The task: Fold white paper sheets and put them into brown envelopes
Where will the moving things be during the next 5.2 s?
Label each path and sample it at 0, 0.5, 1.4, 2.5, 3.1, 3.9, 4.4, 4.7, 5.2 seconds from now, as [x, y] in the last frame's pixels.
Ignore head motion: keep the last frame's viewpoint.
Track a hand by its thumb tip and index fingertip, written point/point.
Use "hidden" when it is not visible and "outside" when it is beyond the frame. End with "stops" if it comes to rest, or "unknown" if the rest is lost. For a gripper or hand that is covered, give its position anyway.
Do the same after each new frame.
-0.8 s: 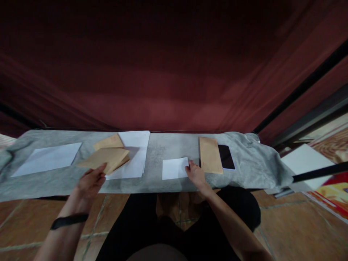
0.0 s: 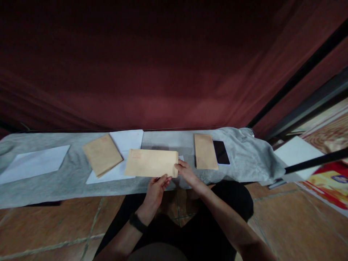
folded white paper: hidden hidden [174, 173] [168, 160] [171, 164] [179, 163] hidden hidden hidden
brown envelope: [152, 163] [156, 165] [154, 166] [132, 177] [135, 174] [159, 167] [160, 165] [167, 155] [167, 155]
left hand: [169, 175]/[166, 176] [175, 181]/[174, 184] [161, 172]/[163, 152] [144, 183]/[139, 160] [146, 181]/[144, 158] [166, 177]/[167, 155] [166, 175]/[168, 154] [165, 168]/[156, 151] [178, 173]/[173, 168]
right hand: [174, 165]/[171, 166] [173, 166]/[171, 166] [180, 157]/[179, 161] [180, 160]/[183, 162] [182, 165]/[183, 168] [177, 166]/[176, 171] [177, 164]/[179, 160] [180, 160]/[179, 163] [179, 161]/[179, 162]

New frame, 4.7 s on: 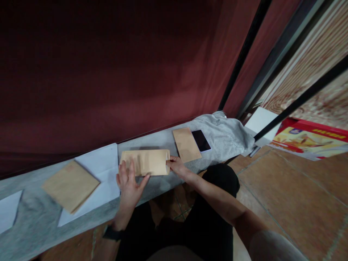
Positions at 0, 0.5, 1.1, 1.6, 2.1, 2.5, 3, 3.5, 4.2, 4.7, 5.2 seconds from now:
left hand: [147, 176]/[133, 163] [162, 176]/[157, 172] [144, 177]/[142, 169] [144, 181]/[148, 173] [155, 162]/[155, 152] [155, 151]/[154, 142] [159, 163]/[159, 153] [161, 176]/[162, 163] [163, 188]/[162, 173] [162, 188]/[162, 171] [161, 185]/[162, 173]
right hand: [161, 162]/[162, 165] [161, 164]/[161, 165] [166, 168]/[163, 164] [162, 171]/[158, 169] [162, 172]/[158, 169] [160, 171]/[158, 169] [162, 172]/[158, 168] [164, 167]/[160, 169] [157, 171]/[152, 166] [149, 159]/[146, 151] [152, 166]/[148, 160]

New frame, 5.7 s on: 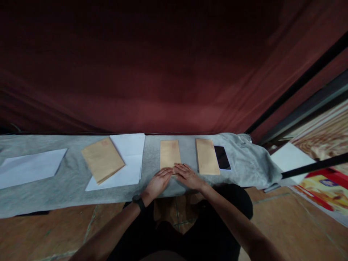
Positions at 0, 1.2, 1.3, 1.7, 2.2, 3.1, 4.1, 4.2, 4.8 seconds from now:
brown envelope: [170, 157] [171, 157] [171, 157] [172, 154] [179, 155] [173, 159] [169, 161] stops
left hand: [170, 178]/[175, 174] [165, 175]/[162, 163] [165, 175]/[161, 162] [175, 171]/[172, 163] [181, 170]/[178, 166] [170, 175]/[166, 172] [177, 152]/[178, 144] [177, 153]/[178, 145] [177, 164]/[178, 155]
right hand: [177, 177]/[173, 169] [172, 186]/[175, 172] [172, 184]/[174, 172] [178, 175]/[176, 167] [183, 167]/[179, 171] [177, 173]/[174, 178] [171, 183]/[174, 168] [171, 183]/[174, 169] [180, 173]/[175, 172]

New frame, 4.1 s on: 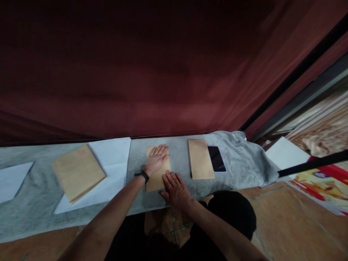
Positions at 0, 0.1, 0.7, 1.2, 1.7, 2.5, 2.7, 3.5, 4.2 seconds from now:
left hand: [167, 157]/[168, 148] [167, 157]/[168, 148] [167, 171]/[169, 160] [166, 188]/[170, 174] [164, 210]/[169, 188] [163, 212]/[168, 192] [157, 191]/[163, 181] [166, 161]/[168, 152] [166, 175]/[169, 164]
right hand: [160, 194]/[163, 177] [160, 194]/[163, 177] [170, 181]/[164, 180] [173, 177]/[166, 178] [165, 182]/[160, 175] [165, 182]/[160, 175] [163, 185]/[160, 174] [164, 195]/[157, 185] [165, 195]/[159, 194]

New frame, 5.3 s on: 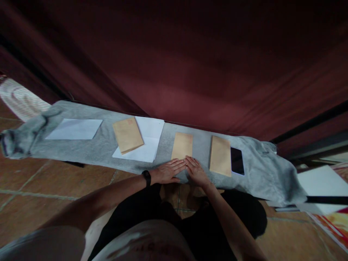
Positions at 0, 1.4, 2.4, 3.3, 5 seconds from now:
brown envelope: [182, 149] [182, 150] [184, 149] [187, 147] [194, 145]
left hand: [180, 182]/[186, 168] [176, 183]/[182, 169] [174, 167]/[181, 164] [176, 163]/[183, 158] [187, 162]/[183, 155]
right hand: [187, 167]/[184, 160] [186, 174]/[184, 165] [186, 169]/[185, 164] [195, 162]/[191, 161] [198, 161]/[198, 164]

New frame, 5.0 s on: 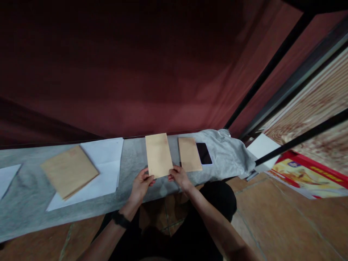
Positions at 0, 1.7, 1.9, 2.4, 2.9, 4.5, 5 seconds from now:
brown envelope: [159, 155] [188, 151] [189, 153] stops
white paper sheet: [100, 167] [100, 167] [100, 167] [99, 169] [101, 174] [151, 166] [151, 168]
left hand: [156, 175]/[152, 169] [184, 169]/[185, 161] [177, 172]/[179, 163] [119, 187]/[105, 181] [121, 194]/[127, 186] [134, 168]/[132, 162] [136, 166]/[133, 162]
right hand: [167, 170]/[168, 172] [195, 166]/[196, 163] [194, 166]/[196, 163] [180, 168]/[180, 163] [170, 173]/[166, 170] [169, 167]/[168, 160] [170, 166]/[168, 159]

